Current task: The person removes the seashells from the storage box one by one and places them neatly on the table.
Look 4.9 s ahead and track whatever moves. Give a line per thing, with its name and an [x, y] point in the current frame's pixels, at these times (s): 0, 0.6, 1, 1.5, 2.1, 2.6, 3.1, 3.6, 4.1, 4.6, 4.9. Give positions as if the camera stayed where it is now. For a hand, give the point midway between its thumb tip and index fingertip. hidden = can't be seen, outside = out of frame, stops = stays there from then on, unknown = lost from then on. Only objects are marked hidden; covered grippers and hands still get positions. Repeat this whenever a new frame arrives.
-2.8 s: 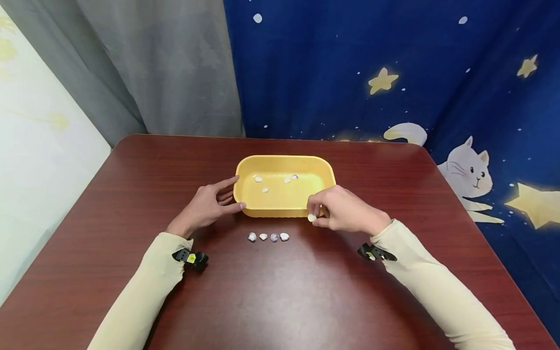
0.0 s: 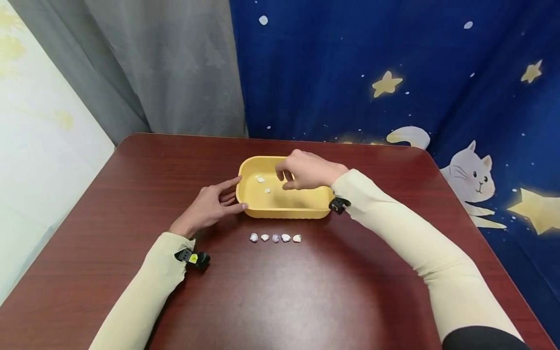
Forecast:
larger white seashell: [260, 179] [260, 179] hidden hidden hidden [264, 173] [269, 175] [269, 202] [269, 228] [261, 248] [256, 251]
right hand: [279, 185] [256, 181] [256, 182] [254, 182] [256, 178] [257, 171] [264, 177] [264, 203] [263, 232] [255, 250] [250, 254]

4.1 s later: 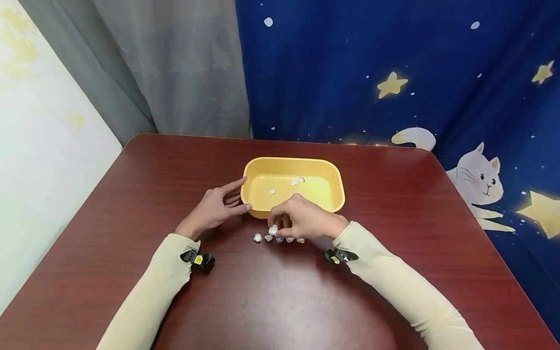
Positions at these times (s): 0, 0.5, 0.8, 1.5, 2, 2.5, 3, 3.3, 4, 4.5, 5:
larger white seashell: [273, 229] [265, 250] [259, 253] stops
right hand: [267, 234] [259, 252] [254, 255] [250, 253] [257, 233] [272, 192] [267, 189] [266, 191] [266, 188] [268, 184] [276, 180]

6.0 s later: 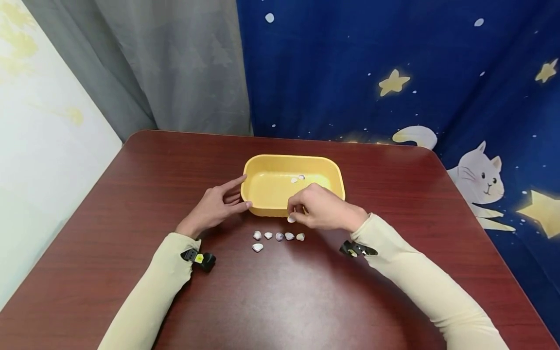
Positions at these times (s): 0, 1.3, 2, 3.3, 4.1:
small pale grey seashell: [291, 219] [269, 249] stops
right hand: [286, 219] [267, 249] [270, 236] [298, 178] [288, 179]

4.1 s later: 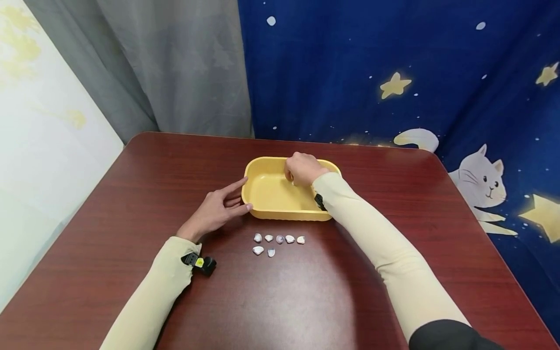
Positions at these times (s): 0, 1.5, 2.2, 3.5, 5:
white seashell: hidden hidden [301, 194] [288, 250] [281, 254]
right hand: [289, 181] [290, 177] [297, 190] [287, 247] [293, 194]

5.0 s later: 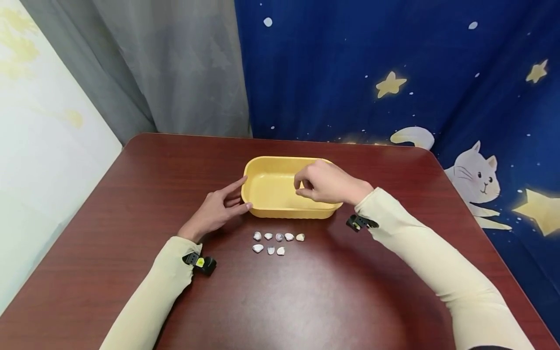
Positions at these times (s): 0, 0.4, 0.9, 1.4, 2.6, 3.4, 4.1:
right hand: [292, 192] [291, 173] [288, 163] [298, 176] [293, 177] [294, 185] [289, 217]

